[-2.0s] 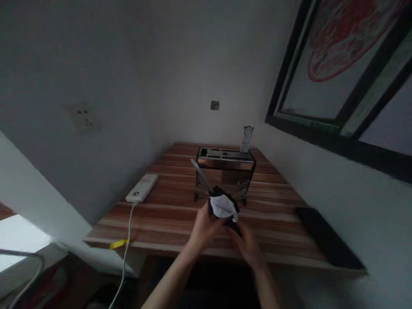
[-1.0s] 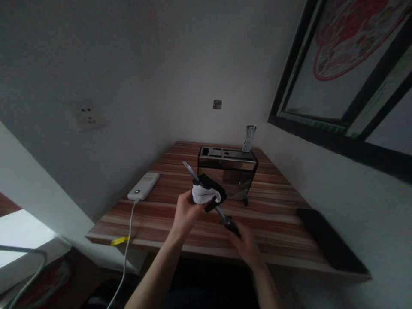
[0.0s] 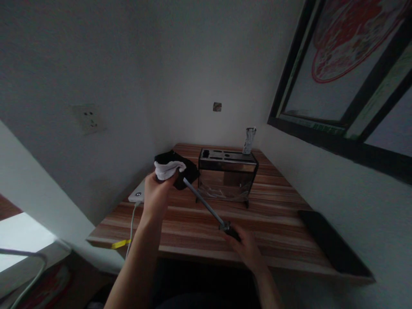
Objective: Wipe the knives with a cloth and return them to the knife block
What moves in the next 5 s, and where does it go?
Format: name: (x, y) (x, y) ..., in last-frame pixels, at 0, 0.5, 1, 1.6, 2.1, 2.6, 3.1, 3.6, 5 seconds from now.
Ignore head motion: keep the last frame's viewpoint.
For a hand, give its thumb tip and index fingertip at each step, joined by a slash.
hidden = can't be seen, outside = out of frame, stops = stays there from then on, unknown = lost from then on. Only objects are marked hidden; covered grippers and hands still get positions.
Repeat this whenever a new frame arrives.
honing steel with black handle: (211, 209) (213, 206) (216, 202) (221, 197) (221, 196) (218, 193) (216, 193) (215, 199) (217, 198)
black and white cloth: (175, 169) (191, 175) (208, 188) (224, 203) (227, 208) (222, 205) (217, 199) (202, 178) (211, 187)
left hand: (178, 171)/(175, 166) (196, 178)/(192, 172) (212, 193)/(210, 187) (229, 210)/(226, 202) (234, 218)/(231, 208) (229, 212)/(226, 204) (224, 203)/(220, 196) (207, 181)/(203, 175) (218, 193)/(215, 187)
right hand: (223, 234)/(220, 228) (224, 233)/(220, 225) (226, 231)/(222, 225) (228, 228)/(224, 228) (229, 229)/(229, 233) (227, 227)/(225, 229) (226, 228)/(223, 225) (225, 229)/(221, 225) (225, 229)/(222, 233)

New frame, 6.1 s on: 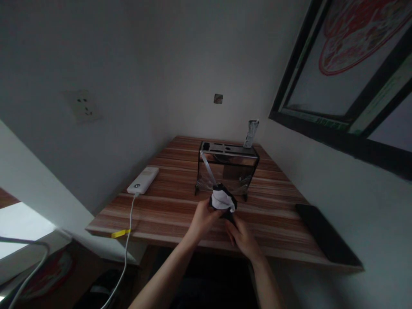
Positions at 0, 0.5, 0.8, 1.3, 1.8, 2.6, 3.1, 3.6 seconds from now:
honing steel with black handle: (218, 188) (216, 188) (216, 188) (216, 189) (214, 192) stops
black and white cloth: (223, 200) (221, 200) (220, 197) (210, 180) (197, 160) (187, 153) (185, 153) (199, 167)
left hand: (227, 210)/(226, 203) (226, 207)/(223, 199) (226, 203)/(222, 196) (217, 184)/(213, 179) (203, 163)/(199, 158) (191, 153)/(188, 148) (191, 155)/(188, 150) (205, 169)/(202, 164)
right hand: (225, 220)/(224, 225) (224, 220)/(221, 222) (224, 220)/(220, 220) (223, 220)/(220, 219) (223, 221)/(220, 222) (223, 222)/(218, 218) (222, 223)/(218, 219) (223, 222)/(220, 225)

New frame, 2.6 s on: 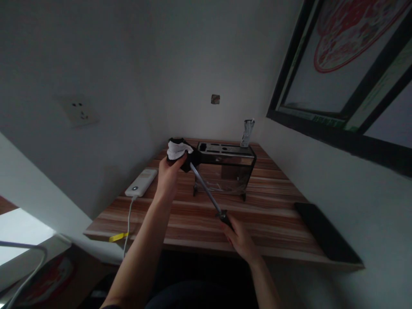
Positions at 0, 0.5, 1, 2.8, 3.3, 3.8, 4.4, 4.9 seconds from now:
black and white cloth: (182, 154) (181, 154) (196, 167) (217, 196) (201, 178) (186, 159) (181, 154) (181, 155)
left hand: (186, 154)/(184, 149) (186, 155)/(184, 151) (200, 170)/(199, 165) (223, 202)/(220, 194) (206, 181)/(204, 176) (190, 163)/(188, 157) (187, 155)/(185, 150) (188, 157)/(187, 152)

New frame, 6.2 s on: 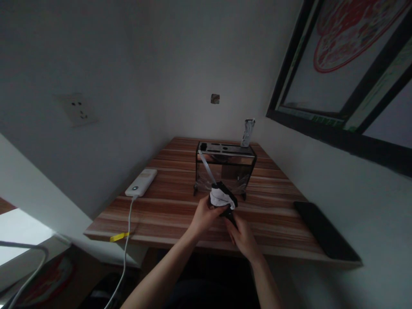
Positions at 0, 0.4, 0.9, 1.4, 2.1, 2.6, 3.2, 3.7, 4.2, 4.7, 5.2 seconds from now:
honing steel with black handle: (217, 188) (215, 189) (214, 189) (212, 191) (210, 197) (211, 199) (211, 200) (214, 194) (216, 189) (215, 190) (212, 190)
black and white cloth: (223, 198) (221, 200) (220, 200) (210, 189) (191, 168) (178, 158) (178, 160) (205, 181) (219, 196) (221, 202) (219, 202)
left hand: (228, 205)/(225, 197) (227, 209)/(224, 200) (226, 207)/(222, 198) (217, 194)/(213, 186) (195, 171)/(193, 166) (184, 160)/(183, 155) (185, 163)/(183, 157) (211, 186)/(209, 180) (226, 202)/(222, 195) (226, 211)/(223, 201) (224, 209)/(221, 201)

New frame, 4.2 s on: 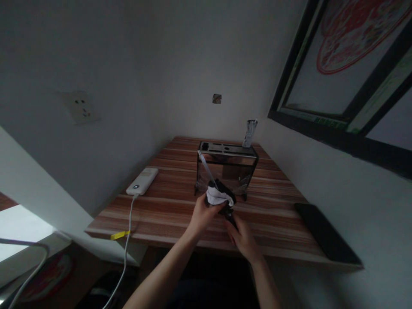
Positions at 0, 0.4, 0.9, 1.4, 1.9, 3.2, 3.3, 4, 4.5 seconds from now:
honing steel with black handle: (217, 189) (216, 190) (213, 190) (212, 194) (211, 197) (213, 199) (212, 199) (216, 194) (216, 192)
black and white cloth: (220, 196) (222, 202) (220, 202) (210, 190) (191, 169) (182, 157) (181, 157) (206, 177) (220, 196)
left hand: (227, 203)/(223, 195) (227, 211)/(224, 201) (226, 209)/(222, 201) (216, 196)/(212, 189) (196, 173)/(193, 167) (187, 160)/(185, 154) (187, 160)/(185, 154) (211, 182)/(209, 176) (226, 202)/(224, 195)

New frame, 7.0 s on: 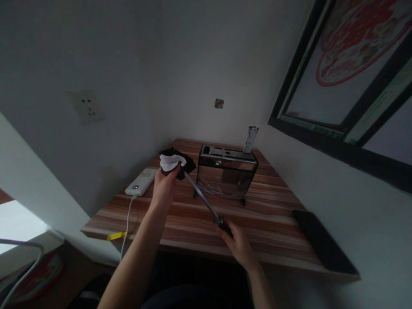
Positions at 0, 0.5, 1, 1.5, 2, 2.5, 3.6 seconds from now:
honing steel with black handle: (207, 203) (204, 204) (207, 207) (215, 197) (218, 192) (212, 195) (208, 198)
black and white cloth: (176, 162) (157, 156) (181, 178) (209, 206) (213, 207) (216, 207) (214, 211)
left hand: (181, 165)/(179, 159) (163, 157)/(161, 152) (182, 180)/(183, 176) (211, 213)/(211, 206) (217, 214)/(215, 207) (224, 215)/(220, 208) (222, 217)/(218, 209)
right hand: (217, 230)/(215, 223) (217, 232)/(214, 224) (217, 231)/(219, 225) (225, 227)/(223, 227) (229, 225)/(225, 231) (225, 226)/(221, 231) (217, 229)/(214, 226)

